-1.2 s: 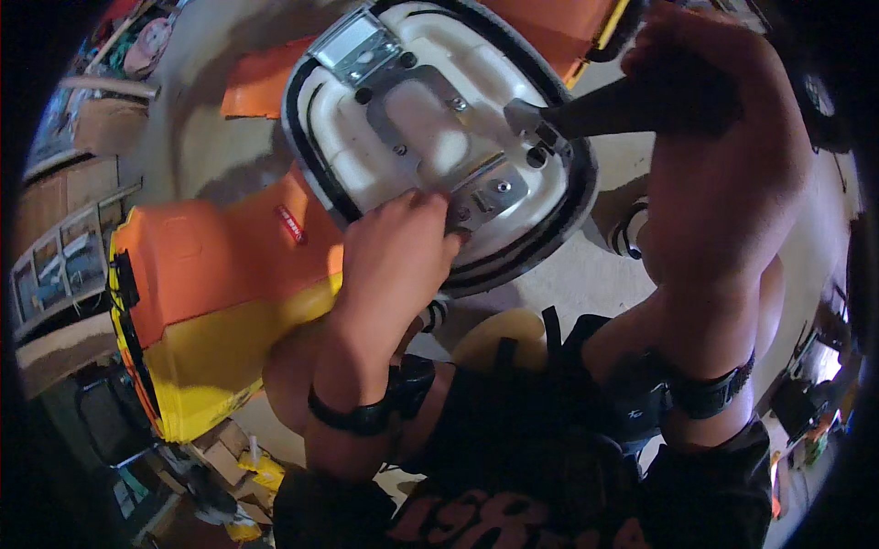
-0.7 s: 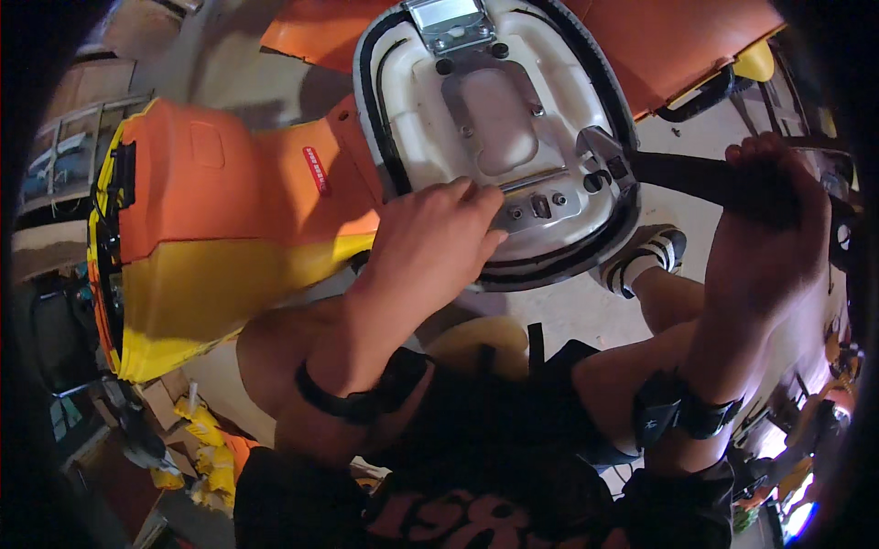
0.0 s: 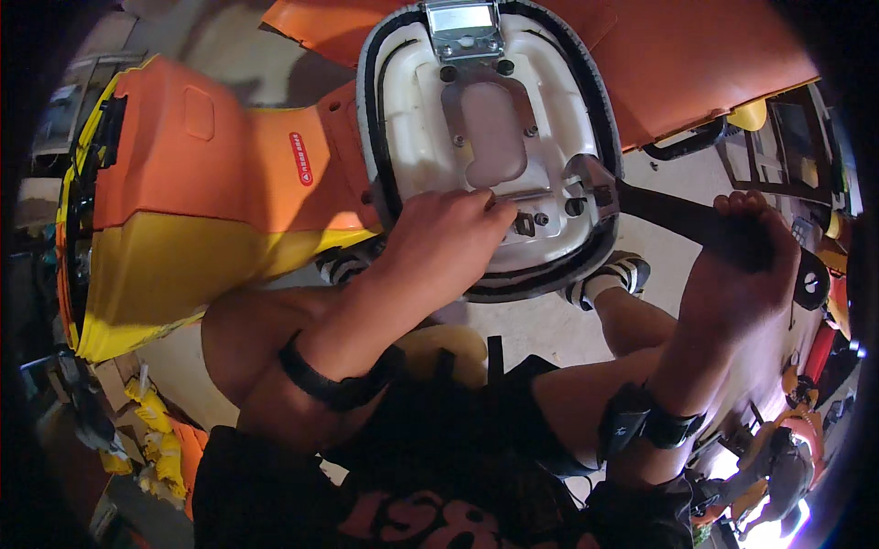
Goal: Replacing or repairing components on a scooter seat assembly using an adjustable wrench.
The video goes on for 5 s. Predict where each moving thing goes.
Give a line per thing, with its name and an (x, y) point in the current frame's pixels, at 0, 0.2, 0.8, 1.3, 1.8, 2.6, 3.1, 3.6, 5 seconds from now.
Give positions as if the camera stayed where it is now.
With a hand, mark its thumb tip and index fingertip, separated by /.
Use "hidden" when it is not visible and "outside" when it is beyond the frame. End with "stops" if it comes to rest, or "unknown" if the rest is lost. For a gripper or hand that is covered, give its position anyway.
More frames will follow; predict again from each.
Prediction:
left hand: (493, 237)/(491, 216) (495, 239)/(494, 214) (492, 236)/(492, 212) (493, 238)/(493, 212) (497, 237)/(493, 207) (491, 218)/(483, 198) (503, 189)/(494, 177) (520, 230)/(532, 201) (552, 227)/(535, 208)

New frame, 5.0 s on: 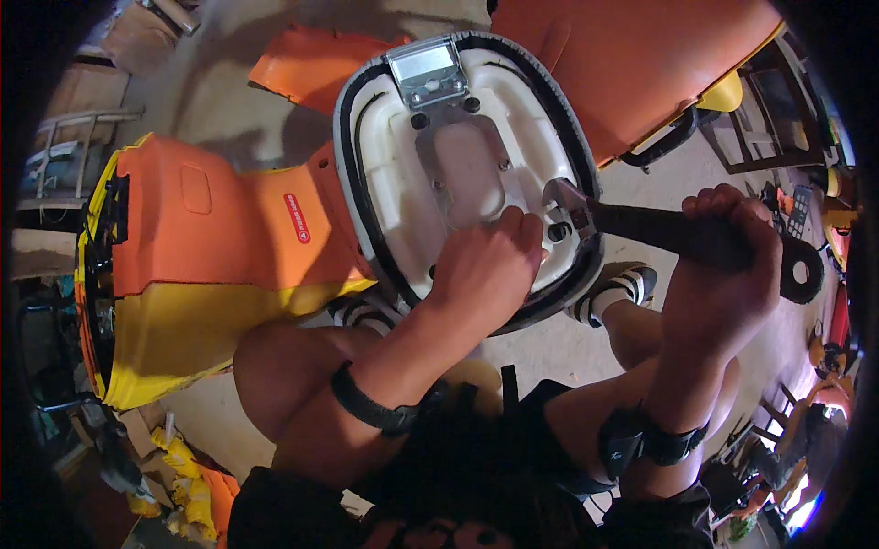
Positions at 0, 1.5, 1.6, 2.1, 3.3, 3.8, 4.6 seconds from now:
adjustable wrench with black handle: (673, 231) (686, 237) (684, 237) (682, 234) (696, 236) (685, 229) (692, 229)
left hand: (538, 255)/(519, 240) (432, 194)/(426, 188) (432, 192)/(425, 188) (399, 204)/(400, 179) (372, 146)/(369, 171) (438, 207)/(431, 184) (436, 189)/(412, 185)
right hand: (749, 219)/(733, 206) (737, 222)/(724, 218) (737, 222)/(724, 217) (748, 224)/(734, 218) (732, 211)/(721, 207) (747, 217)/(729, 207) (721, 204)/(703, 194)

